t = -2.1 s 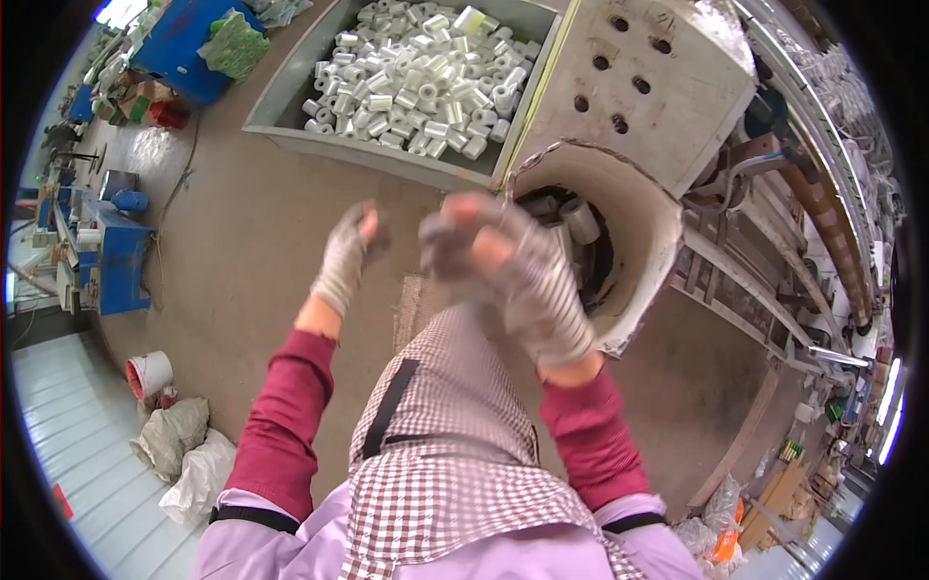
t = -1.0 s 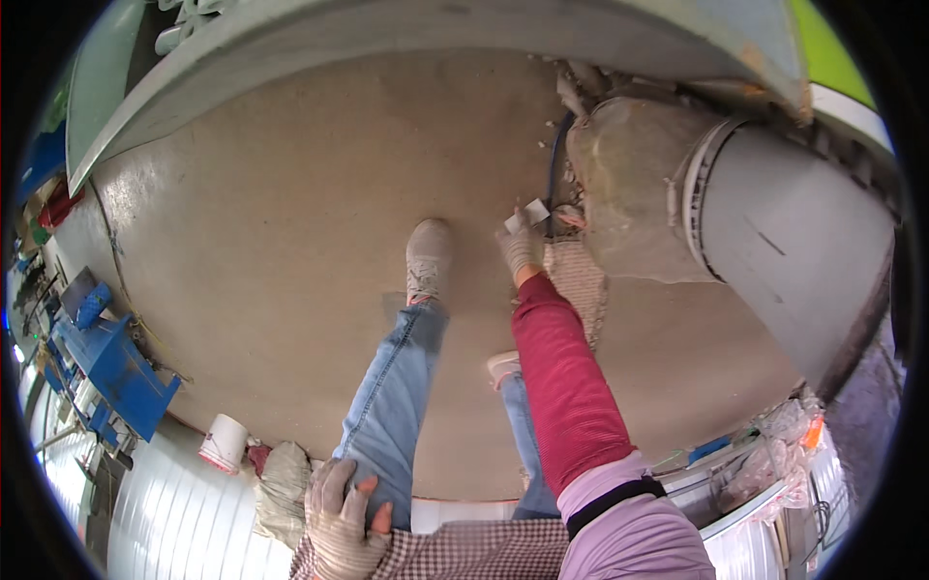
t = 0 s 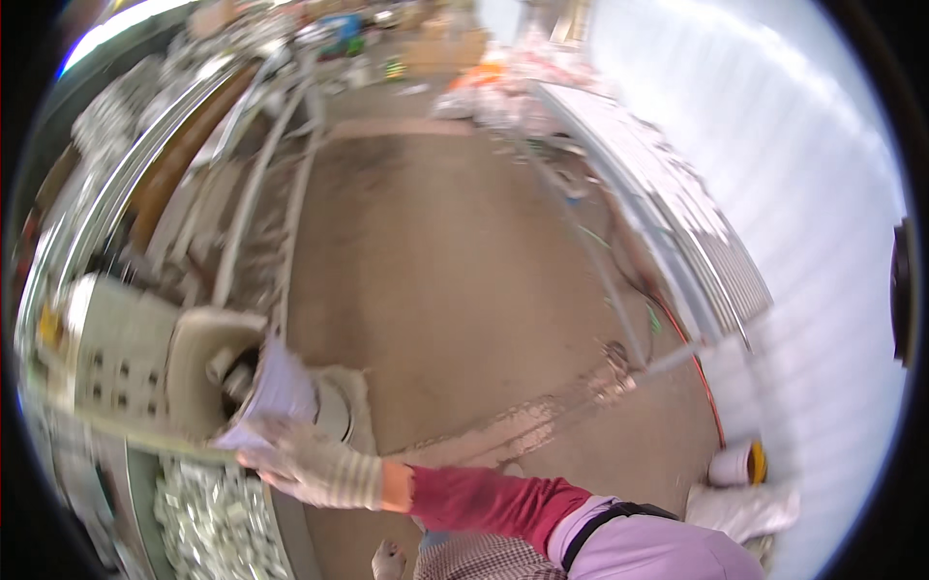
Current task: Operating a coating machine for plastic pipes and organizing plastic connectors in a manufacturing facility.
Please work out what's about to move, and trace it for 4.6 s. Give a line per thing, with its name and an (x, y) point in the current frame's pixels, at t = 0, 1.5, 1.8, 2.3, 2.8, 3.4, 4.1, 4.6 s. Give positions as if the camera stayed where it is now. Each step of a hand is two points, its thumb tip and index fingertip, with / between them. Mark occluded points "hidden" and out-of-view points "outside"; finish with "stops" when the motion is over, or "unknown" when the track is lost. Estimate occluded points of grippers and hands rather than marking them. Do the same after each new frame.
long steel rod: hidden (703, 301) (715, 282) (723, 242) (624, 257) (623, 256) (596, 512) outside
long white segmented tube: hidden (677, 184) (689, 177) (715, 150) (621, 147) (610, 143) (622, 201) (462, 310)
left hand: (401, 548)/(396, 547) (671, 421)/(659, 419) (691, 419)/(684, 418) (714, 288)/(699, 291) (654, 311)/(643, 313) (628, 348)/(623, 355) (594, 440)/(584, 443) outside
right hand: (274, 471)/(257, 449) (730, 365)/(726, 371) (735, 327)/(733, 337) (744, 299)/(732, 306) (635, 223)/(627, 235) (609, 177)/(610, 188) (654, 141)/(616, 143) (470, 263)/(455, 299)

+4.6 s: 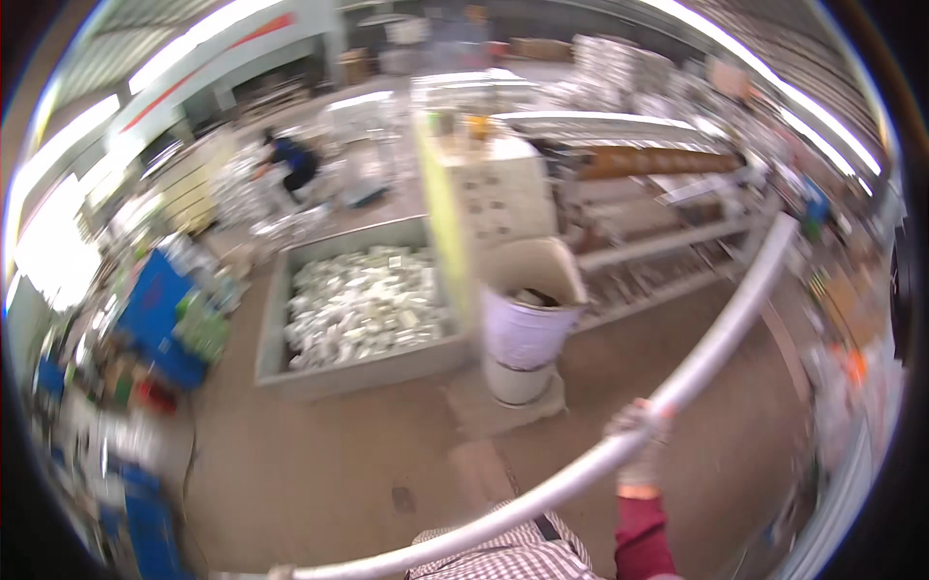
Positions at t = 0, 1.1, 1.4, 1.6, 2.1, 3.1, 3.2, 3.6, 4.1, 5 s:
long steel rod: (239, 576) hidden hidden (211, 370) (421, 337) outside hidden outside hidden hidden
long white segmented tube: (639, 428) (502, 324) (520, 334) (570, 300) (711, 184) hidden hidden hidden hidden hidden
left hand: (297, 579)/(298, 573) (194, 456)/(200, 454) (257, 433)/(259, 426) (349, 379)/(338, 375) (340, 394)/(328, 388) unknown
right hand: (674, 405)/(645, 407) (454, 317)/(442, 323) (391, 339)/(395, 318) (384, 333)/(383, 328) (605, 237)/(598, 238) outside outside outside unknown

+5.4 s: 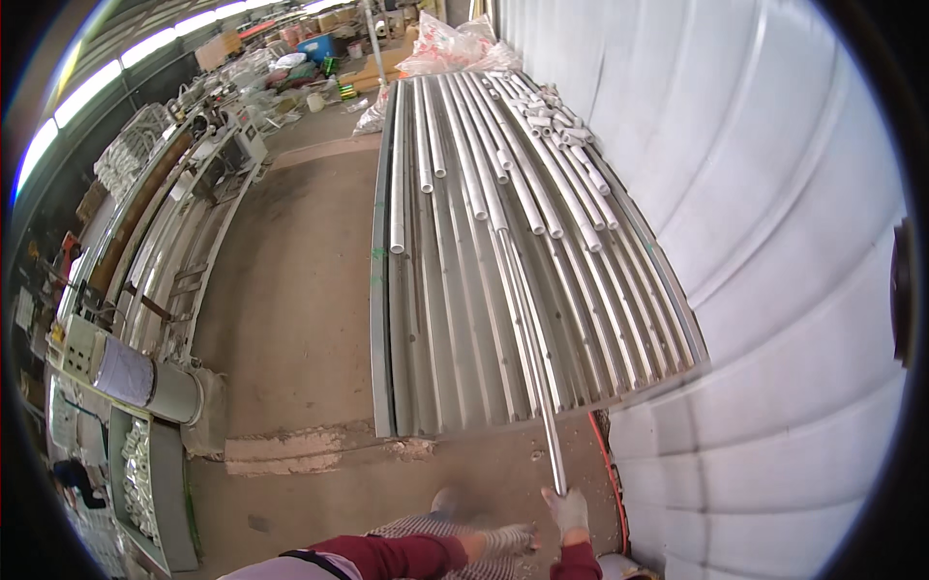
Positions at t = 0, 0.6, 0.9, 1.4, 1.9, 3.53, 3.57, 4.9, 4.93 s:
long white segmented tube: hidden hidden hidden (141, 187) (141, 187) (141, 187) (141, 187) (141, 210) (141, 208)
left hand: (545, 539)/(544, 537) (554, 426)/(547, 435) (519, 474)/(516, 479) (377, 514)/(384, 514) (266, 504)/(279, 507) (62, 345)/(55, 352) (63, 347)/(56, 354) (106, 278)/(105, 279) (109, 273)/(108, 274)
right hand: (545, 494)/(563, 495) (562, 565)/(567, 568) (548, 471)/(560, 462) (553, 454)/(575, 441) (479, 447)/(492, 426) (143, 393)/(147, 393) (143, 395)/(147, 395) (128, 231)/(130, 242) (128, 234)/(131, 246)

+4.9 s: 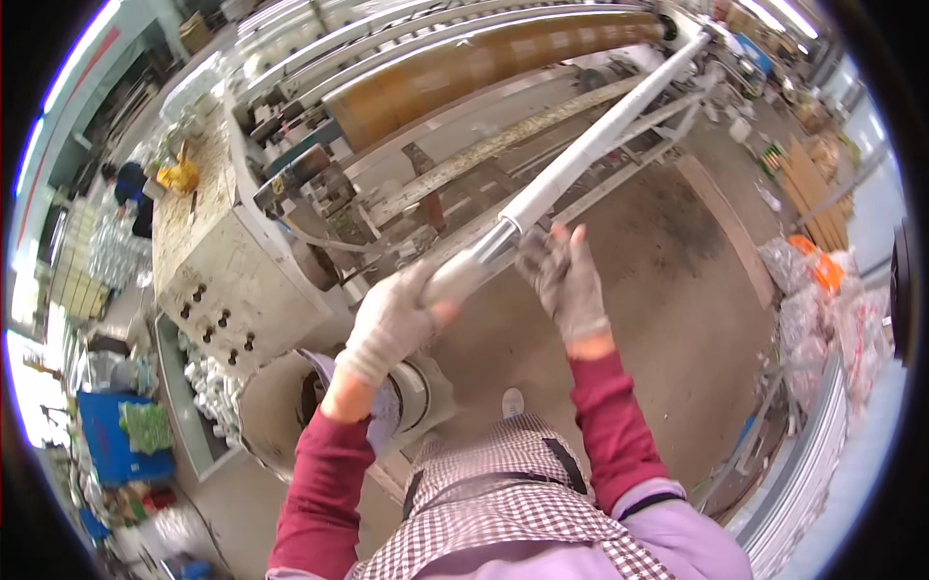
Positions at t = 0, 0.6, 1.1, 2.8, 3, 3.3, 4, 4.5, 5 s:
long white segmented tube: (610, 128) (591, 173) (588, 159) (475, 59) stops
metal winding shaft: (493, 244) (463, 283) (431, 254) hidden hidden hidden hidden hidden hidden
short beige tube sleeve: (453, 280) (497, 264) (474, 246) hidden hidden hidden hidden hidden hidden
yellow glue cup: (180, 177) (180, 177) (180, 177) (192, 174) (174, 168) (155, 143) (470, 123) (493, 118) (496, 127)
wooden glue stick: hidden hidden hidden (210, 155) (191, 150) (153, 139) (489, 145) (510, 126) (508, 106)
left hand: (456, 306)/(439, 270) (270, 337)/(263, 339) (238, 344)/(237, 348) (200, 191)/(198, 188) (168, 184)/(176, 184) (135, 176)/(147, 184) (469, 160)/(478, 172) (492, 146)/(497, 152) (500, 155)/(501, 157)
right hand: (585, 230)/(548, 226) (532, 221)/(512, 216) (503, 191)/(499, 193) (541, 252)/(539, 249) (531, 257)/(533, 257) (518, 238)/(517, 236) (508, 141)/(492, 114) (521, 136)/(513, 126) (515, 112)/(513, 103)

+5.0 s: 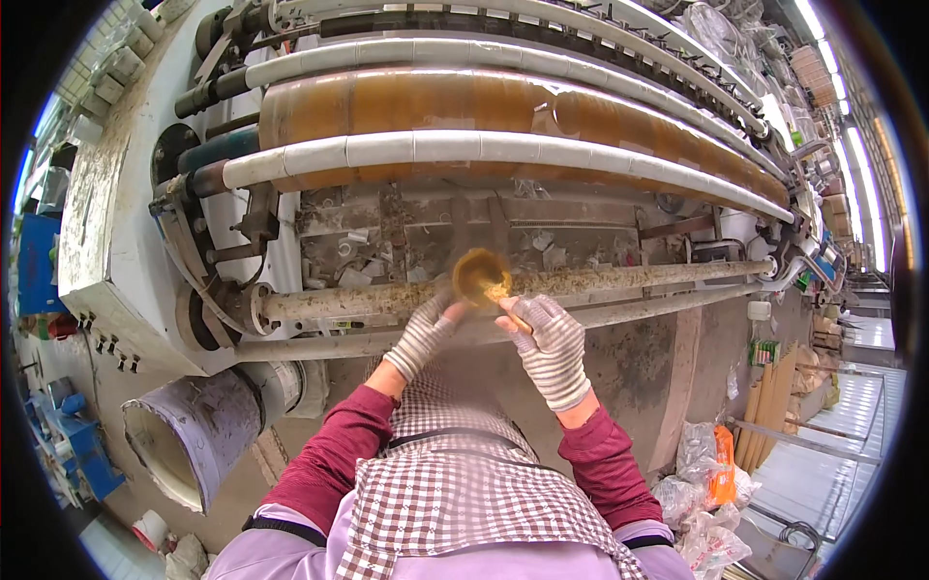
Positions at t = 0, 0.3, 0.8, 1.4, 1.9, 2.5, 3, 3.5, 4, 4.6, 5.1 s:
yellow glue cup: (482, 278) (470, 259) (459, 234) (593, 255) (676, 258) (723, 257) (753, 260) (802, 224) (822, 199) stops
wooden glue stick: (504, 302) (504, 278) (542, 172) (713, 198) (750, 207) (791, 221) (804, 231) (837, 242) (861, 251) (847, 224) (836, 216)
left hand: (463, 308)/(468, 298) (454, 292)/(456, 280) (439, 266)/(443, 256) (570, 277)/(566, 285) (658, 274)/(651, 283) (713, 270)/(705, 282) (747, 272)/(739, 282) (795, 228)/(786, 233) (816, 190)/(812, 194) (823, 195)/(817, 192) (722, 240)/(713, 227)
right hand: (503, 322)/(512, 303) (526, 284)/(528, 277) (562, 198)/(576, 182) (713, 215)/(721, 210) (739, 219)/(744, 213) (781, 227)/(786, 225) (793, 234)/(794, 231) (829, 256)/(834, 252) (850, 264)/(850, 259) (827, 210)/(826, 204) (792, 270)/(782, 262)

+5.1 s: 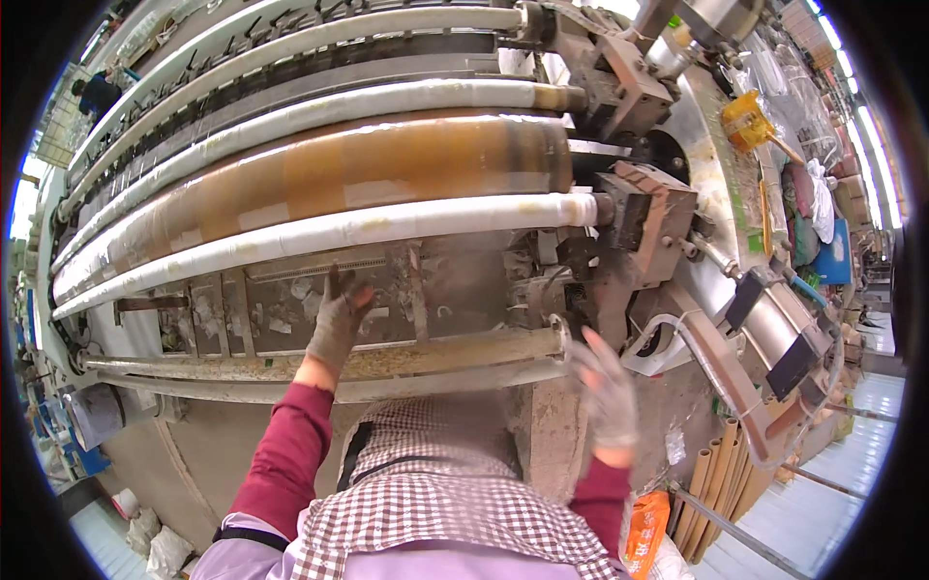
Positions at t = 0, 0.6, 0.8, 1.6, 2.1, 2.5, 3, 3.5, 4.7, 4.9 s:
clear plastic film: hidden (409, 263) (463, 170) (283, 291) (218, 309) (240, 208) (256, 225) (190, 314) (101, 269) (160, 306)
left hand: (365, 296)/(355, 273) (387, 268)/(395, 276) (370, 141)/(402, 139) (247, 279)/(250, 274) (190, 310)/(198, 313) (175, 221)/(187, 217) (237, 226)/(231, 197) (180, 312)/(179, 294) (87, 244)/(91, 236) (119, 321)/(127, 307)
right hand: (595, 368)/(592, 334) (550, 242)/(529, 250) (561, 126)/(551, 135) (343, 270)/(345, 266) (308, 350)/(305, 345) (347, 257)/(356, 233) (277, 214)/(284, 216) (194, 313)/(204, 296) (111, 283)/(120, 267) (156, 315)/(168, 295)

